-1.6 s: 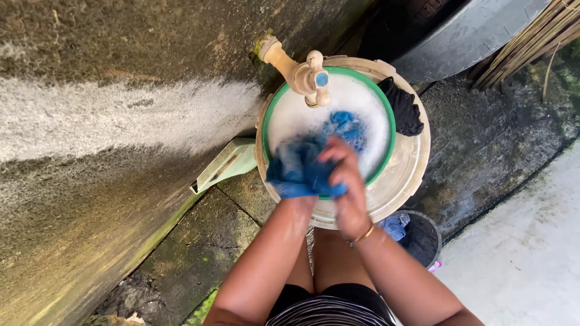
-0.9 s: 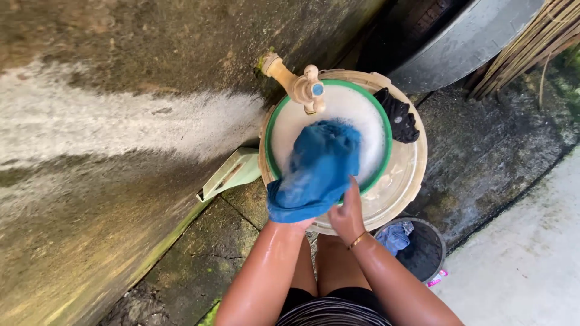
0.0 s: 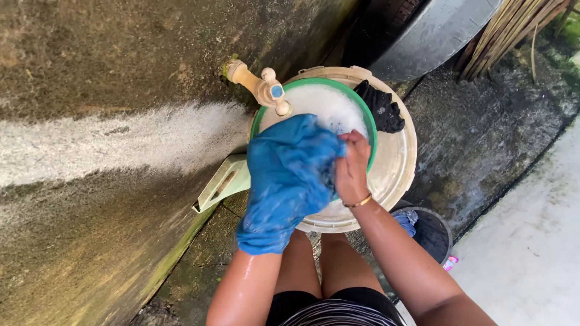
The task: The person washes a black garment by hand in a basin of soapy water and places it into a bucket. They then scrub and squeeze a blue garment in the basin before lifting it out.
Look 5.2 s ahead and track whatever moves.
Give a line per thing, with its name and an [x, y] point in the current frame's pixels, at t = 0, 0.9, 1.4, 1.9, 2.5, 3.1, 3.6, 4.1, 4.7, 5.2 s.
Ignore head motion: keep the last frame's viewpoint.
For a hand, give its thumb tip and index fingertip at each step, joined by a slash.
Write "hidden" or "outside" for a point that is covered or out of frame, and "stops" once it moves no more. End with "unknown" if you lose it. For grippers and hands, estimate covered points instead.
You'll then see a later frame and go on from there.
blue garment: [288, 177] [306, 180] [290, 189] [305, 183] [301, 189] [286, 189] [295, 187] [293, 167] [294, 170] [285, 186]
left hand: [293, 165]/[293, 150] [332, 156]/[328, 130] [278, 168]/[279, 148] [306, 175]/[279, 148] [315, 164]/[318, 168] [320, 173]/[322, 163] [312, 167]/[313, 153] [315, 157]/[319, 155] [277, 131]/[303, 124] [303, 137]/[321, 132]
right hand: [339, 151]/[338, 141] [322, 175]/[321, 154] [311, 174]/[325, 182] [307, 164]/[310, 143] [335, 143]/[345, 157] [288, 195]/[299, 190] [314, 179]/[324, 182] [329, 168]/[328, 164] [316, 150]/[319, 121] [268, 231]/[293, 223]

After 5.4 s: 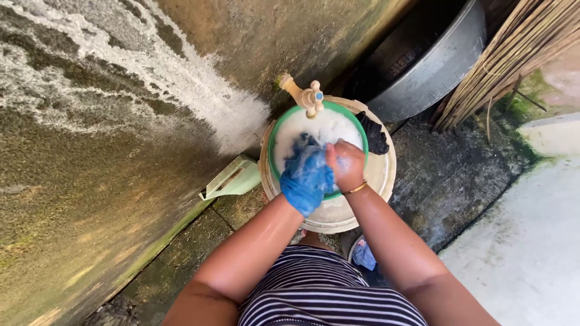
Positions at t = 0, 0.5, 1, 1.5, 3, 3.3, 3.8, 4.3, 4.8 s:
blue garment: [305, 175] [317, 162] [303, 170] [313, 151] [296, 171] [294, 180] [300, 163] [307, 168] [304, 157]
left hand: [314, 148]/[325, 152] [303, 128]/[323, 136] [315, 155]/[325, 156] [332, 134]/[315, 125] [305, 146]/[318, 148] [315, 145]/[323, 150] [298, 140]/[313, 145] [297, 144]/[314, 146] [294, 128]/[319, 127]
right hand: [328, 144]/[332, 157] [325, 168]/[333, 152] [313, 165]/[325, 166] [326, 172]/[343, 144] [305, 182]/[313, 179] [309, 156]/[317, 168] [324, 169]/[325, 158] [326, 160]/[331, 158] [333, 158]/[334, 154]

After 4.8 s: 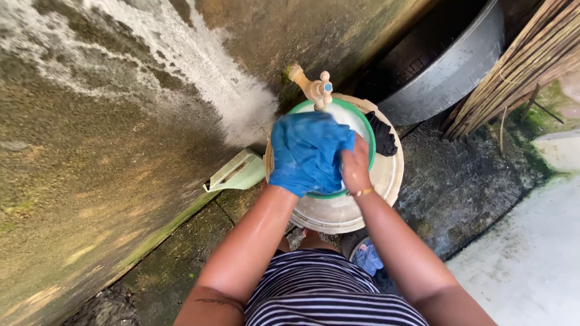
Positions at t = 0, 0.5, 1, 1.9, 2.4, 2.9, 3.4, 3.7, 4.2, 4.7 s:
blue garment: [308, 152] [300, 168] [313, 153] [314, 155] [308, 169] [310, 163] [304, 163] [307, 164] [316, 155] [316, 170]
left hand: [300, 121]/[326, 121] [306, 125]/[330, 129] [299, 132]/[320, 133] [286, 111]/[320, 121] [325, 153]/[331, 162] [310, 134]/[322, 133] [318, 154]/[321, 153] [328, 143]/[336, 148] [294, 112]/[327, 124] [333, 146]/[334, 149]
right hand: [338, 156]/[338, 151] [314, 154]/[323, 167] [332, 159]/[339, 144] [332, 156]/[325, 142] [320, 157]/[329, 167] [324, 163]/[329, 147] [320, 187]/[315, 176] [321, 156]/[328, 164] [336, 164]/[337, 145] [328, 157]/[333, 157]

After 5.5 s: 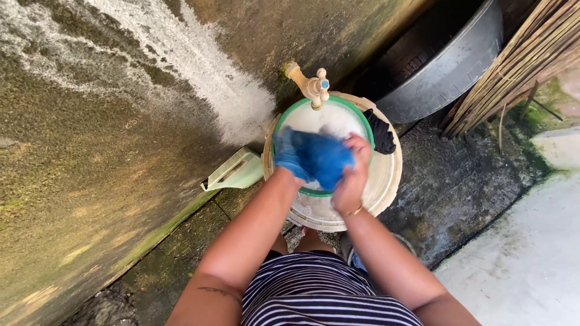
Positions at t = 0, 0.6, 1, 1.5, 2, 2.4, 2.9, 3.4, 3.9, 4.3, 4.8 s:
blue garment: [314, 157] [310, 153] [313, 147] [311, 157] [300, 163] [294, 175] [311, 163] [303, 177] [299, 168] [298, 158] [306, 171]
left hand: [297, 125]/[313, 128] [312, 125]/[331, 121] [315, 125]/[331, 125] [307, 129]/[334, 130] [309, 139]/[331, 149] [301, 144]/[320, 148] [307, 131]/[327, 132] [316, 143]/[327, 143] [312, 142]/[324, 149] [312, 143]/[326, 147] [302, 137]/[329, 142]
right hand: [351, 162]/[342, 146] [330, 139]/[330, 143] [336, 163]/[344, 151] [345, 177]/[334, 162] [336, 160]/[341, 152] [309, 154]/[318, 164] [330, 165]/[336, 152] [320, 157]/[322, 160] [321, 164]/[321, 146] [310, 186]/[310, 184] [319, 165]/[342, 141]

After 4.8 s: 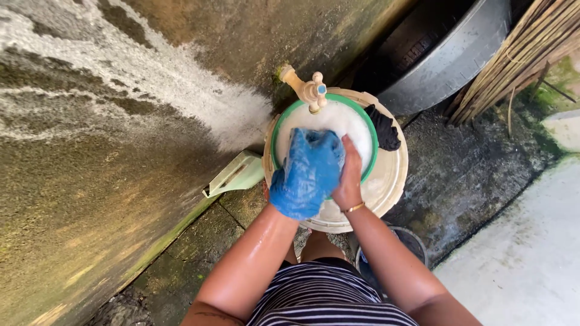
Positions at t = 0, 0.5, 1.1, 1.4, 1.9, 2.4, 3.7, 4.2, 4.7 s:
blue garment: [308, 172] [308, 163] [314, 166] [312, 161] [314, 159] [329, 149] [301, 167] [306, 162] [301, 159]
left hand: [302, 137]/[330, 141] [286, 133]/[310, 127] [300, 129]/[322, 127] [300, 132]/[315, 131] [319, 133]/[333, 133] [313, 132]/[318, 132] [313, 146]/[319, 143] [324, 127]/[337, 130] [326, 151]/[321, 140]
right hand: [321, 164]/[345, 138] [289, 202]/[306, 191] [337, 169]/[338, 153] [337, 158]/[339, 159] [329, 151]/[333, 144] [347, 156]/[357, 143] [307, 167]/[322, 167] [340, 163]/[353, 136] [299, 183]/[307, 175]

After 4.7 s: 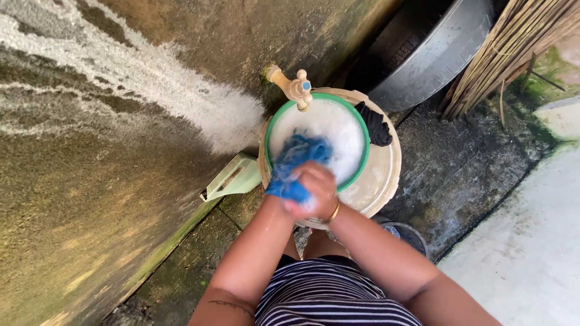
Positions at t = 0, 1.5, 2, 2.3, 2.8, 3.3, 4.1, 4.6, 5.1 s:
blue garment: [297, 165] [299, 176] [297, 164] [303, 174] [308, 164] [308, 178] [301, 163] [298, 171] [300, 168]
left hand: [322, 155]/[317, 145] [316, 150]/[329, 143] [328, 146]/[322, 128] [306, 131]/[319, 132] [281, 134]/[308, 137] [311, 156]/[314, 164] [304, 144]/[311, 146] [292, 135]/[310, 141] [296, 154]/[302, 156]
right hand: [295, 187]/[303, 180] [319, 160]/[322, 159] [327, 176]/[328, 168] [313, 158]/[320, 163] [332, 157]/[329, 141] [321, 154]/[329, 153] [290, 198]/[302, 191] [324, 156]/[325, 130] [288, 193]/[299, 189]

